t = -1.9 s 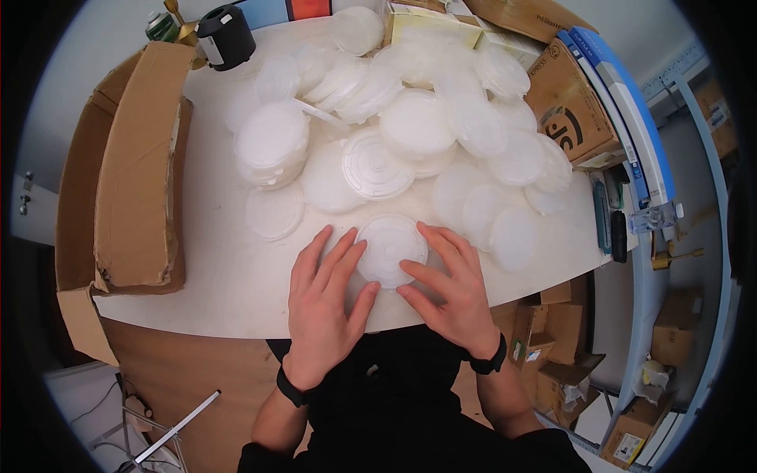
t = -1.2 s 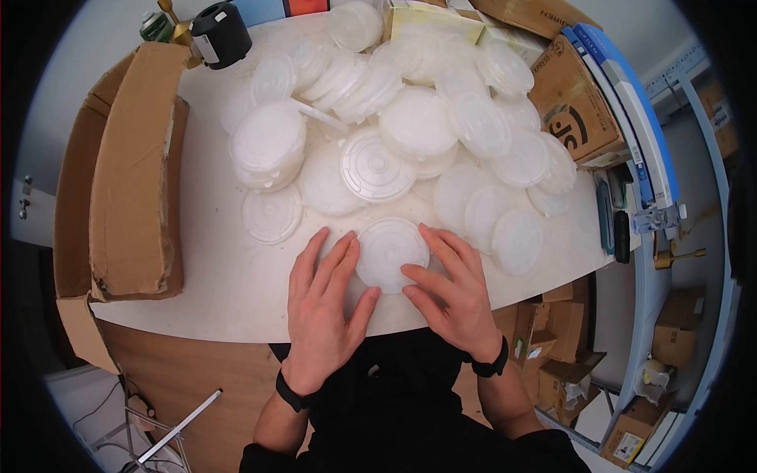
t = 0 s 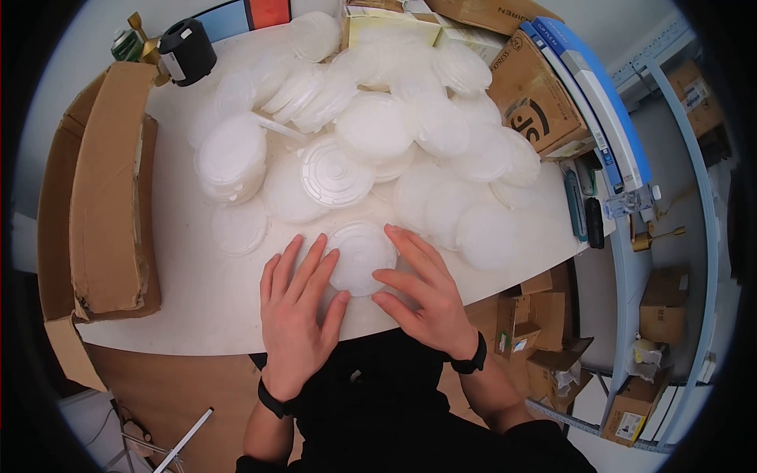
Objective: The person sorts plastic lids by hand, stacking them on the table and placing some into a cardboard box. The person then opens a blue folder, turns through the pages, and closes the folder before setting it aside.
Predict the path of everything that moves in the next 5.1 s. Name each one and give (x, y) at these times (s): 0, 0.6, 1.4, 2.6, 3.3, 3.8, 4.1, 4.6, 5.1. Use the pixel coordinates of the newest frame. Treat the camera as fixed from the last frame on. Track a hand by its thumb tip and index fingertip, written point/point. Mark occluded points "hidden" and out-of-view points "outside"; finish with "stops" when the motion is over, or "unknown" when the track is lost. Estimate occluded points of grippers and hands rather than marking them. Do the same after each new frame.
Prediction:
translucent round plastic lid: (486, 236) (485, 233) (453, 252) (356, 255) (355, 258) hidden hidden hidden hidden
translucent round plastic lid: (455, 215) (455, 215) (455, 215) (455, 215) (478, 236) (373, 266) (363, 265) stops
right hand: (376, 297)/(379, 277) (466, 264)/(498, 221) (439, 283)/(466, 250) (362, 302)/(362, 271) (473, 247)/(479, 233) (375, 259)/(391, 227) (367, 253)/(378, 226) (360, 259)/(370, 234) (360, 259)/(369, 233)

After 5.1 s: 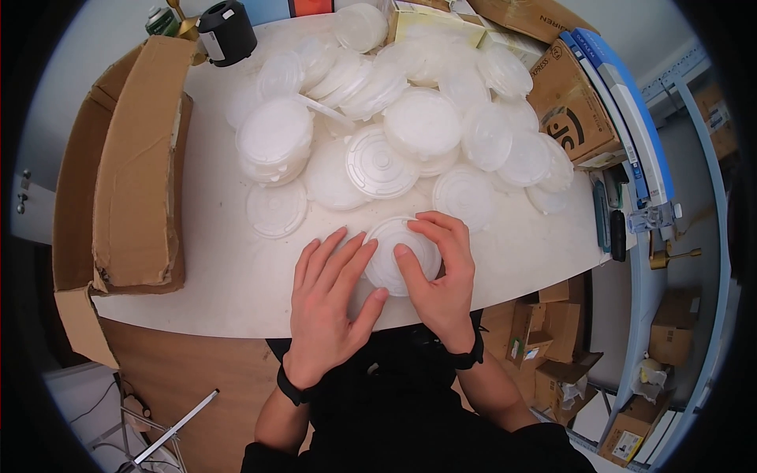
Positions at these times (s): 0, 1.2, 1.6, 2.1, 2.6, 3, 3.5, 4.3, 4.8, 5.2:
translucent round plastic lid: (464, 199) (492, 203) (473, 245) (407, 250) (397, 254) stops
small stack of translucent plastic lids: (422, 123) (422, 123) (422, 123) (422, 123) (422, 123) (422, 123) (422, 123) (423, 133) (435, 131) (484, 141)
right hand: (401, 250)/(412, 224) (484, 220)/(489, 203) (470, 251)/(499, 216) (414, 258)/(429, 216) (404, 265)/(411, 227) (406, 268)/(412, 223) (425, 177)/(423, 135) (442, 165)/(435, 134) (435, 163)/(439, 126) (509, 162)/(517, 128)

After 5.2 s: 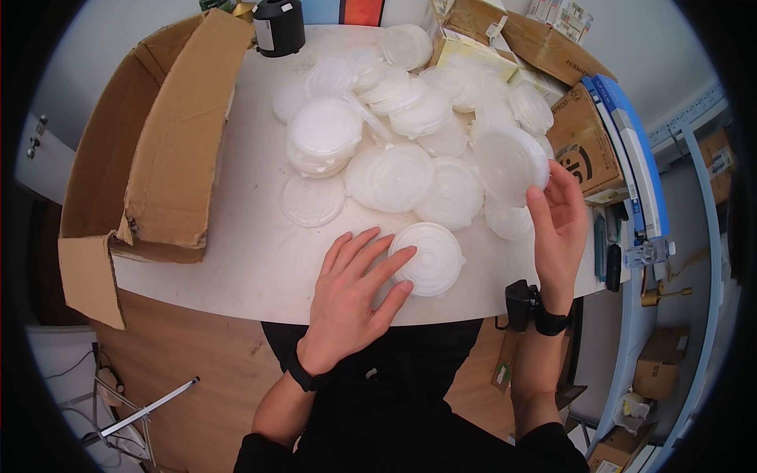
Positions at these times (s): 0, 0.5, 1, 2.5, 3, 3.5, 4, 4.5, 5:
small stack of translucent plastic lids: (511, 164) (449, 238) (425, 225) (420, 252) stops
small translucent plastic lid: hidden (521, 210) (521, 210) (513, 210) (523, 234) (536, 230) (554, 228) (549, 232) (540, 225)
left hand: (405, 285)/(411, 251) (410, 273)/(406, 230) (416, 285)/(406, 220) (420, 298)/(416, 246) stops
right hand: (532, 184)/(540, 157) (486, 235)/(489, 206) (443, 281)/(460, 230) (515, 246)/(535, 221) (526, 252)/(540, 233) (525, 253)/(555, 232) (532, 238)/(540, 238) (552, 244)/(567, 241) (543, 245)/(558, 237)

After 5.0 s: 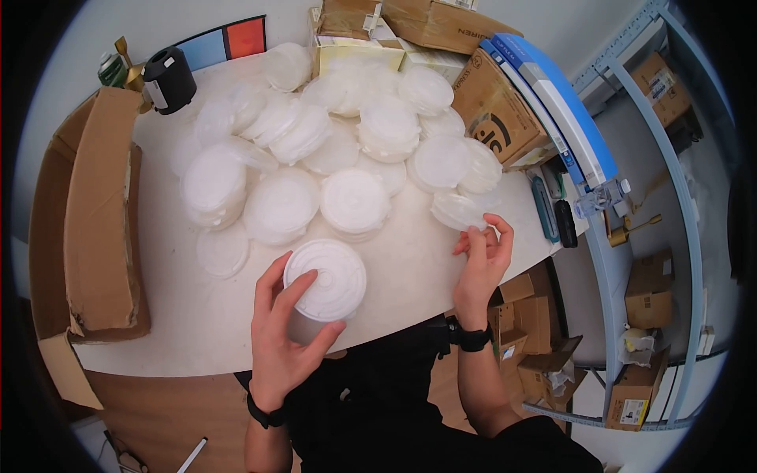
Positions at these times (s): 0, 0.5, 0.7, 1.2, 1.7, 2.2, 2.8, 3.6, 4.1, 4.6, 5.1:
small translucent plastic lid: (459, 212) (464, 215) (428, 212) (418, 224) (417, 219) (432, 211) (416, 265) (419, 256) (448, 228) (341, 270) (330, 278)
right hand: (469, 231)/(484, 216) (483, 233)/(484, 209) (464, 230)/(459, 212) (409, 249)/(414, 231) (418, 240)/(419, 236) (442, 216)/(448, 217) (423, 270)/(410, 235) (427, 276)/(400, 240) (447, 242)/(433, 229) (361, 241)/(360, 222) (347, 267)/(343, 238)

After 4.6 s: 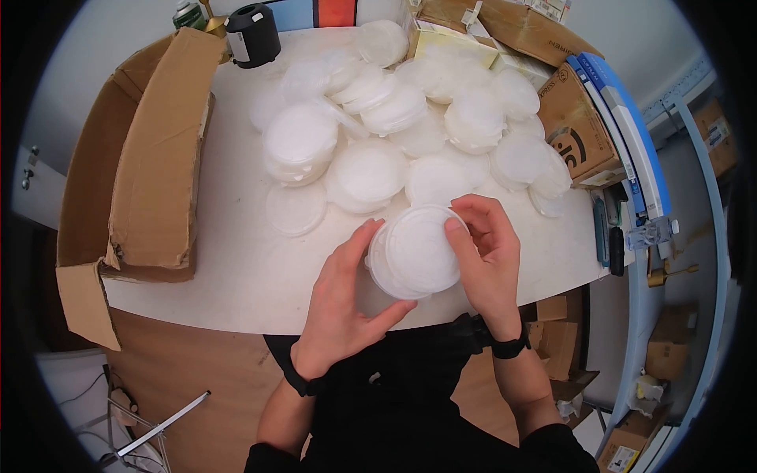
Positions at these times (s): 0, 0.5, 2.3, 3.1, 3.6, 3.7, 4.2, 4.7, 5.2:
bunch of translucent plastic lids: (300, 136) (300, 136) (336, 97) (314, 120) (320, 111) (321, 108) (322, 97) hidden hidden
left hand: (410, 302)/(392, 234) (407, 302)/(395, 239) (350, 108)/(335, 55) (338, 150)/(321, 60) (335, 156)/(323, 65) (337, 153)/(325, 60) (337, 134)/(327, 44) (316, 98)/(311, 62) (354, 118)/(347, 89)
right hand: (451, 223)/(451, 205) (432, 246)/(430, 216) unknown

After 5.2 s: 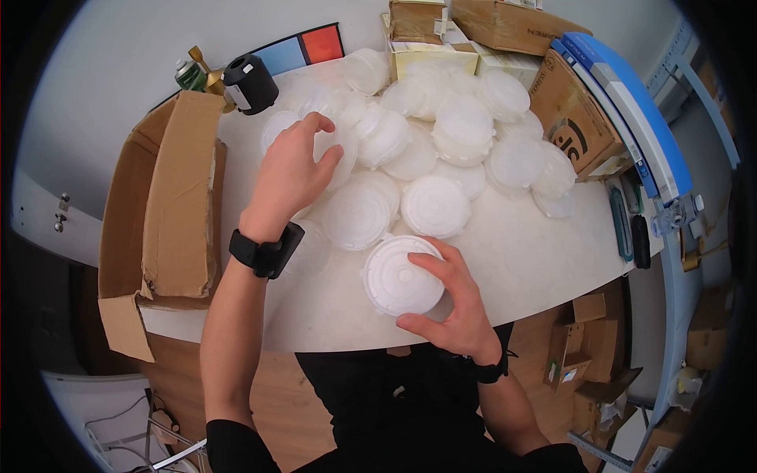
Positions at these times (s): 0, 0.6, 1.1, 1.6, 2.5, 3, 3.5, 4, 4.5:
translucent round plastic lid: (330, 157) (334, 154) (338, 155) (340, 158) (339, 158) (342, 165) (333, 160) (335, 160) (405, 183)
left hand: (337, 155)/(327, 129) (333, 157)/(323, 152) (331, 149)/(323, 153) (334, 158)/(323, 161) (337, 164)/(331, 148) (341, 166)/(345, 147) (333, 152)/(322, 151) (332, 160)/(328, 169) (391, 222)/(390, 215)

